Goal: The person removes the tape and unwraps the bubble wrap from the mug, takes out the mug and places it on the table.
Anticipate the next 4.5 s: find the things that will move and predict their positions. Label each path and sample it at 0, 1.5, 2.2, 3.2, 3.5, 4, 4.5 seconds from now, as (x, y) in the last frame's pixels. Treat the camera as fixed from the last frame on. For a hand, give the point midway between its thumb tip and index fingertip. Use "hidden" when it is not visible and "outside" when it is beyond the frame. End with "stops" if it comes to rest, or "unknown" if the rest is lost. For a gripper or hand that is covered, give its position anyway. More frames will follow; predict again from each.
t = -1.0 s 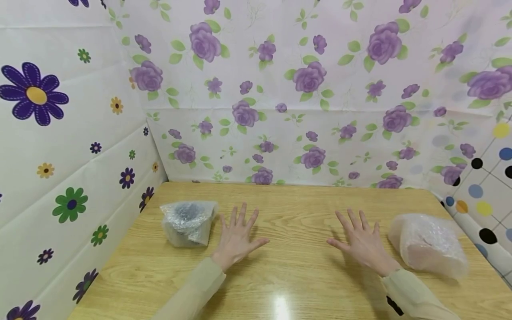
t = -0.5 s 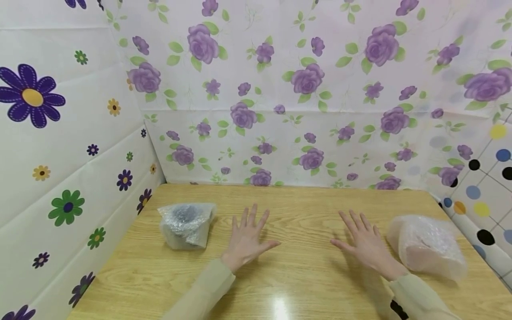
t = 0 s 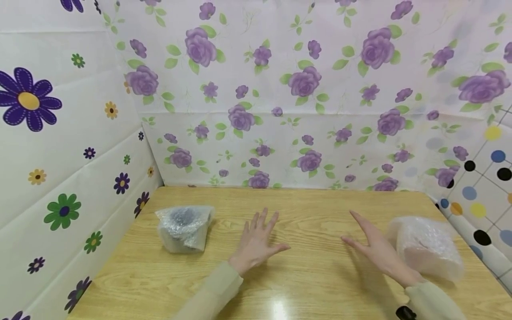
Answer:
right hand: (342, 221) (399, 221) (438, 218) (449, 231) (448, 233) (452, 237) (450, 239)

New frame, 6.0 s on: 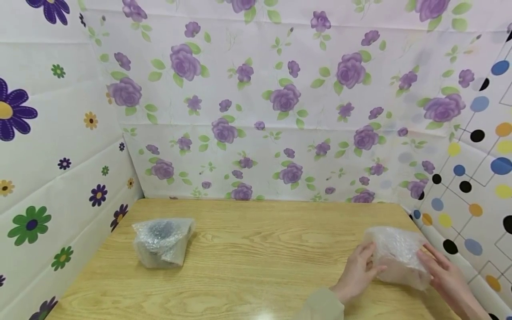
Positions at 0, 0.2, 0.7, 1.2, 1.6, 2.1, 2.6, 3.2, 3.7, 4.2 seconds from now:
bubble-wrapped pink mug: (396, 256) (392, 255) (376, 249) (359, 245) (347, 242) (333, 240) (318, 240) (300, 239) (291, 241) (285, 242)
left hand: (374, 250) (370, 249) (352, 244) (337, 239) (327, 237) (313, 235) (298, 234) (280, 231) (270, 232) (264, 234)
right hand: (416, 245) (410, 243) (392, 236) (375, 233) (362, 230) (348, 228) (333, 227) (315, 226) (305, 230) (299, 234)

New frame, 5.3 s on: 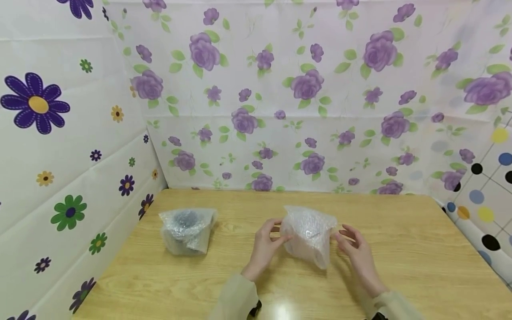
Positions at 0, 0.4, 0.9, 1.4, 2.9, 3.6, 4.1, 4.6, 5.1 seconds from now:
right hand: (335, 227) (335, 224) (333, 220) (327, 218) (325, 223) (327, 222) (326, 215) (316, 216) (312, 220)

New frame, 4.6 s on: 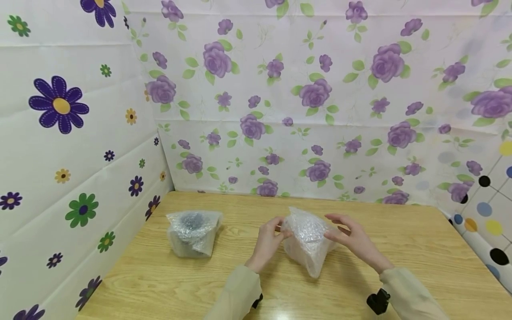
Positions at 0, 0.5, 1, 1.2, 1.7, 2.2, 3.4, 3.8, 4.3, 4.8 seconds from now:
left hand: (287, 226) (287, 226) (282, 227) (280, 231) (290, 241) stops

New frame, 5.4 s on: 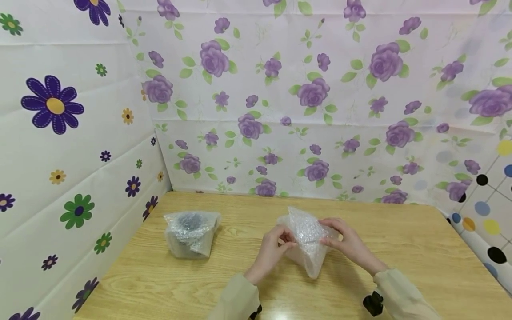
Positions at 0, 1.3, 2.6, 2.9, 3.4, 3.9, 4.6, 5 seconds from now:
left hand: (292, 240) (294, 236) (297, 240) (297, 240) (295, 242) (294, 244) (294, 242) (303, 227)

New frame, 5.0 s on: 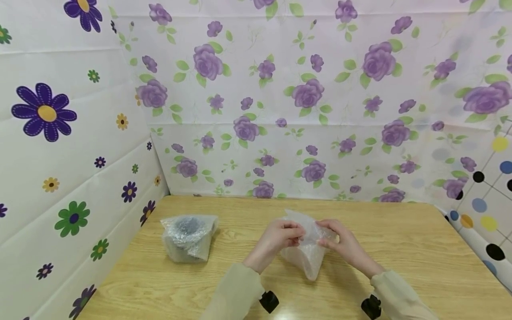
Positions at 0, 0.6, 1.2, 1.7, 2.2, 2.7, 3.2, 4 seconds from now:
left hand: (300, 229) (300, 225) (294, 224) (280, 221) (277, 219) (278, 218) (286, 226) (286, 226)

